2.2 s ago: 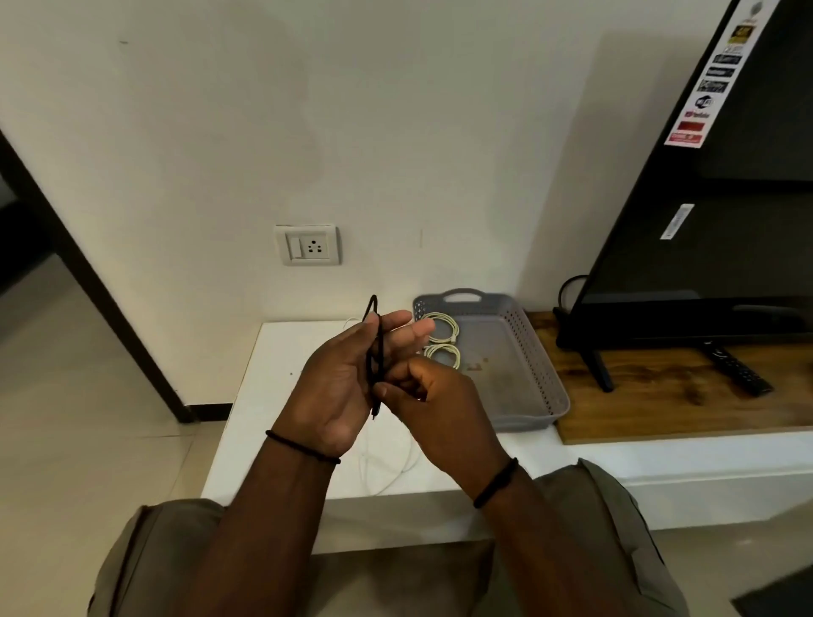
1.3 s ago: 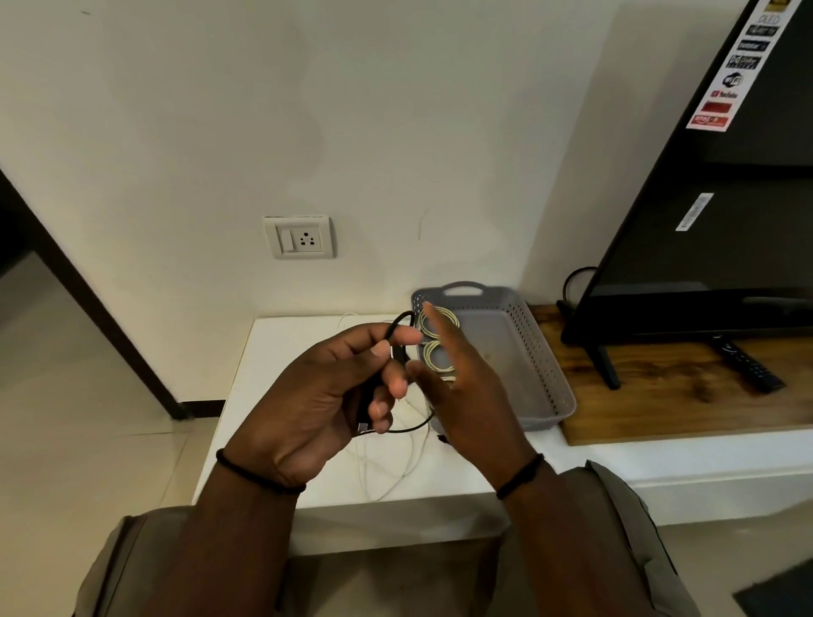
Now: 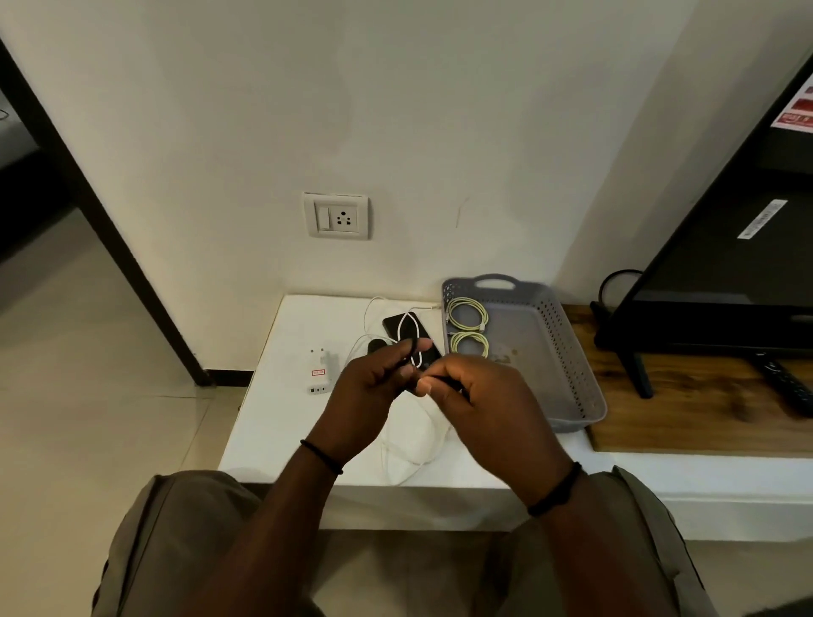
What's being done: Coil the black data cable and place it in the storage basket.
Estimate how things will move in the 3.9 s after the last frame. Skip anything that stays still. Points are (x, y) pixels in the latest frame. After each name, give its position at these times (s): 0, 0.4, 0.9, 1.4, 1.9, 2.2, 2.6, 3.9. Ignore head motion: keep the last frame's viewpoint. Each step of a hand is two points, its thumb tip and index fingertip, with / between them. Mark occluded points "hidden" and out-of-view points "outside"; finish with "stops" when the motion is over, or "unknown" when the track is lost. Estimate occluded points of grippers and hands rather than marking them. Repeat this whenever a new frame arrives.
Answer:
black data cable: (413, 365) (434, 378) (435, 368) (379, 361) (354, 362) (393, 374) (404, 373) (342, 366)
left hand: (408, 365)/(427, 344) (425, 366)/(455, 366) (423, 360)/(449, 375) (346, 317)/(361, 314) (336, 318)/(353, 317) (398, 353)/(410, 354) (414, 368)/(429, 355) (324, 320)/(346, 332)
right hand: (426, 375)/(422, 384) (453, 342)/(447, 350) (455, 322)/(457, 324) (409, 428)/(388, 399) (384, 424)/(373, 420) (393, 405)/(390, 411) (426, 395)/(419, 401) (385, 430)/(375, 426)

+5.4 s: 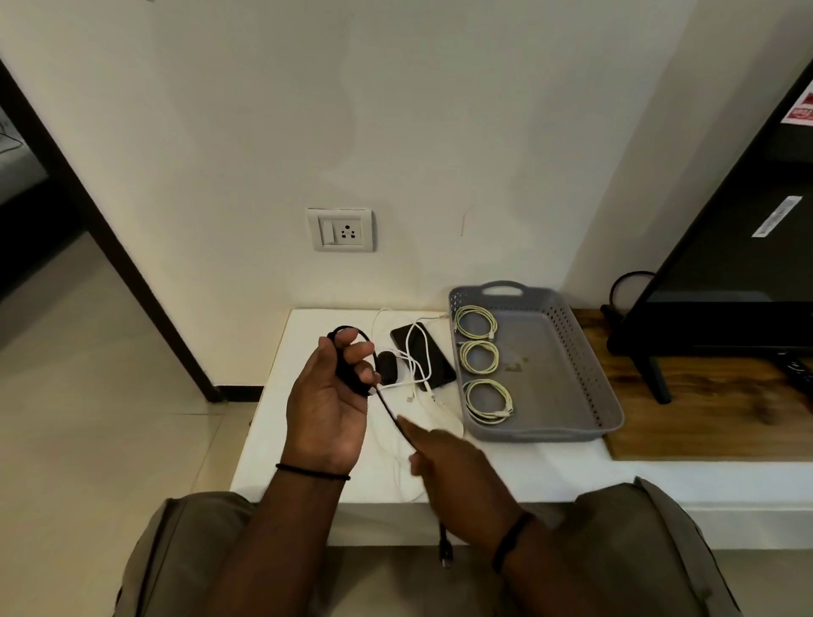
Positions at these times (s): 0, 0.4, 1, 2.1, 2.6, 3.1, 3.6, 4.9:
black data cable: (356, 371) (387, 395) (448, 419) (429, 406) (441, 416) (436, 417) (427, 408) (433, 433)
left hand: (330, 337)/(357, 337) (391, 368)/(407, 380) (438, 387)/(437, 420) (417, 371)/(423, 399) (427, 385)/(437, 405) (425, 385)/(436, 405) (424, 386)/(429, 393) (422, 413)/(422, 427)
right hand: (417, 455)/(394, 412) (411, 458)/(389, 426) (455, 376)/(450, 375) (439, 394)/(429, 396) (441, 410)/(436, 405) (443, 416)/(444, 401) (443, 409)/(445, 387) (457, 429)/(456, 416)

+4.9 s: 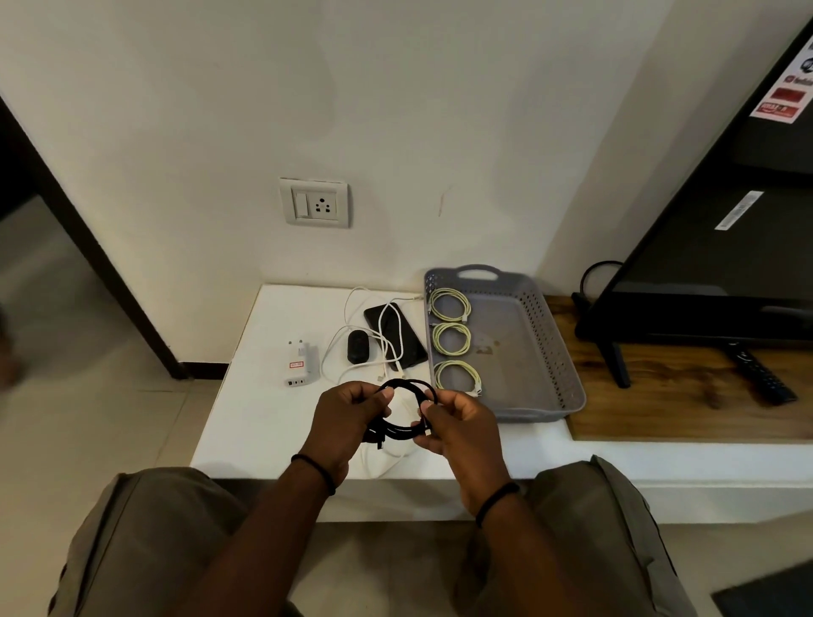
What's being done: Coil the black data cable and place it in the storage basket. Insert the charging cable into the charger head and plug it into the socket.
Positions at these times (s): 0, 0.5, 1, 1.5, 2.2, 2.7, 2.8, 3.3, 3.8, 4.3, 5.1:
black data cable: (400, 410) (404, 413) (403, 411) (427, 381) (492, 304) (497, 304) stops
white charging cable: (389, 356) (389, 356) (389, 356) (389, 356) (389, 356) (389, 356) (389, 356) (389, 356) (389, 356) (389, 356) (382, 384)
left hand: (390, 390)/(390, 404) (395, 397)/(393, 402) (393, 396)/(393, 405) (398, 362)/(409, 370) (465, 312)/(478, 312) (467, 309)/(471, 311) (464, 307)/(469, 310) (460, 297)/(472, 297) (447, 290)/(454, 296) (321, 350)/(329, 356) (354, 386)/(352, 412)
right hand: (424, 406)/(424, 394) (420, 413)/(423, 398) (425, 413)/(428, 398) (447, 381)/(449, 373) (502, 311)/(505, 307) (512, 308)/(514, 309) (515, 304)/(515, 308) (497, 321)/(495, 315) (496, 319)/(502, 314) (421, 306)/(426, 322) (384, 359)/(394, 353)

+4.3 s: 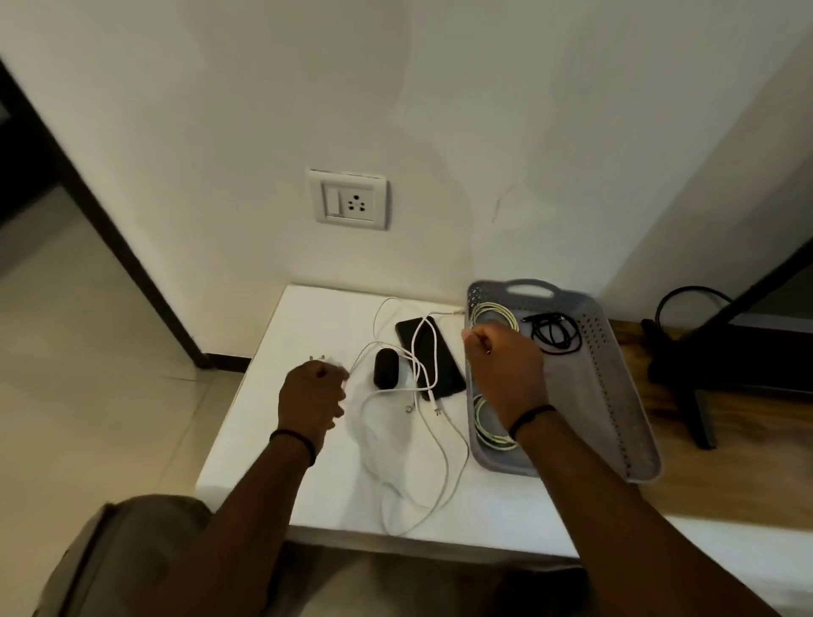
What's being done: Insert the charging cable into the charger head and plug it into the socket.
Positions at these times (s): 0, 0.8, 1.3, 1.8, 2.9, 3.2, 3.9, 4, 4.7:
white charging cable: (368, 345) (368, 345) (362, 363) (382, 335) (395, 298) (376, 293) (380, 335) (392, 310) (431, 277)
white charging cable: (417, 413) (402, 416) (408, 410) (420, 404) (413, 463) stops
left hand: (339, 380)/(347, 387) (374, 421)/(369, 454) (362, 428)/(367, 431) (346, 377)/(364, 369) (279, 357)/(285, 367) (269, 311)/(292, 286) (353, 286)/(378, 241) (348, 280)/(371, 240) (417, 341)/(453, 320)
right hand: (462, 338)/(466, 358) (411, 388)/(424, 381) (427, 362)/(442, 357) (438, 404)/(446, 410) (614, 191)/(564, 208) (507, 343)/(513, 355) (334, 377)/(336, 378) (341, 363)/(327, 378) (422, 241)/(405, 224)

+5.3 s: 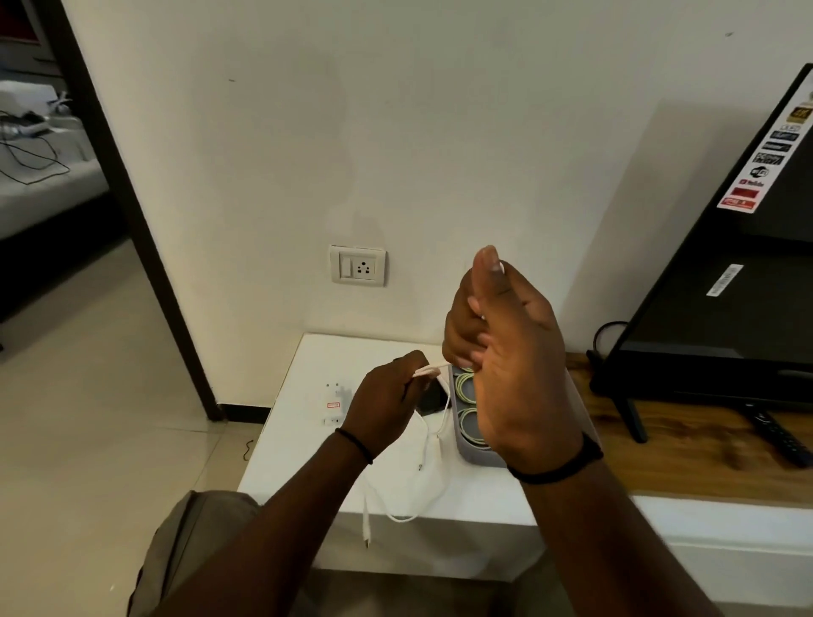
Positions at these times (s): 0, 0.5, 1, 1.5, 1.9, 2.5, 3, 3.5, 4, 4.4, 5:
white charging cable: (436, 369) (514, 424) (534, 404) (494, 397) (433, 353) (436, 421) (377, 347) (359, 367) (361, 372) (362, 376) (411, 454)
white charging cable: (417, 458) (417, 458) (417, 458) (417, 458) (417, 458) (417, 458) (417, 458) (417, 458) (422, 419) (412, 394) (415, 269)
left hand: (429, 366)/(420, 390) (392, 387)/(373, 418) (422, 433)/(394, 452) (399, 461)/(377, 482) (331, 412)/(329, 435) (363, 439)/(362, 464) (299, 398)/(308, 415) (308, 405)/(320, 413) (330, 419)/(335, 432) (337, 437)/(341, 453) (349, 439)/(305, 433)
right hand: (480, 245)/(486, 316) (594, 260)/(606, 361) (689, 202)/(650, 302) (554, 259)/(536, 301) (476, 316)/(473, 332) (482, 359)/(479, 390) (423, 348)/(415, 373) (408, 463)/(416, 457) (391, 456)/(398, 457) (425, 327)/(431, 341) (542, 188)/(520, 206)

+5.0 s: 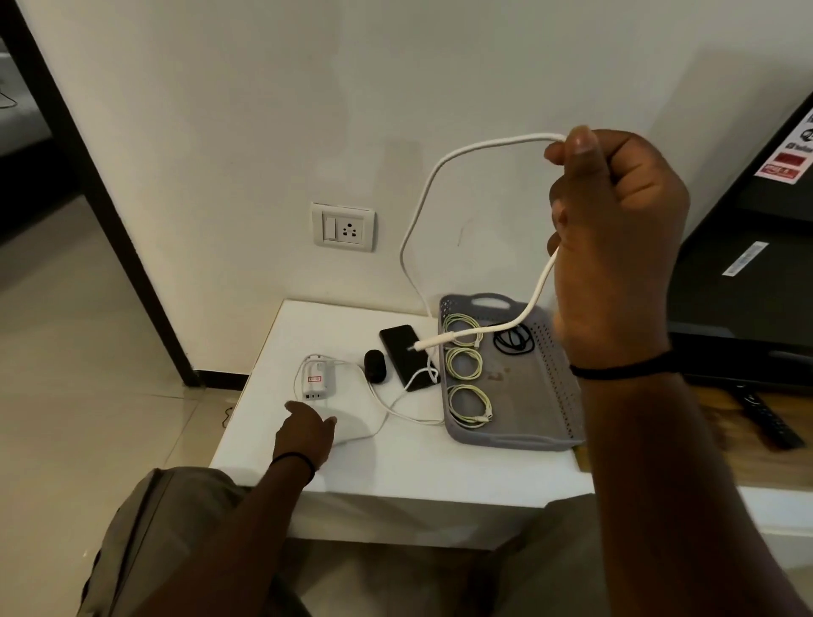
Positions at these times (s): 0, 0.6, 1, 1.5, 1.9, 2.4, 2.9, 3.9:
white charging cable: (409, 235) (431, 213) (419, 233) (447, 135) (523, 244) (530, 221) (505, 258) (524, 261)
left hand: (331, 418)/(284, 409) (348, 429)/(332, 413) (395, 270)/(437, 268) (479, 104)/(492, 96) (542, 204)/(563, 176) (573, 211)/(593, 211) (537, 253)/(551, 266) (509, 192)/(496, 162)
right hand: (581, 135)/(549, 159) (758, 47)/(687, 73) (624, 102)/(583, 127) (584, 291)/(574, 297) (500, 345)/(488, 361) (634, 202)/(578, 199) (557, 195)/(528, 208) (569, 198)/(517, 200)

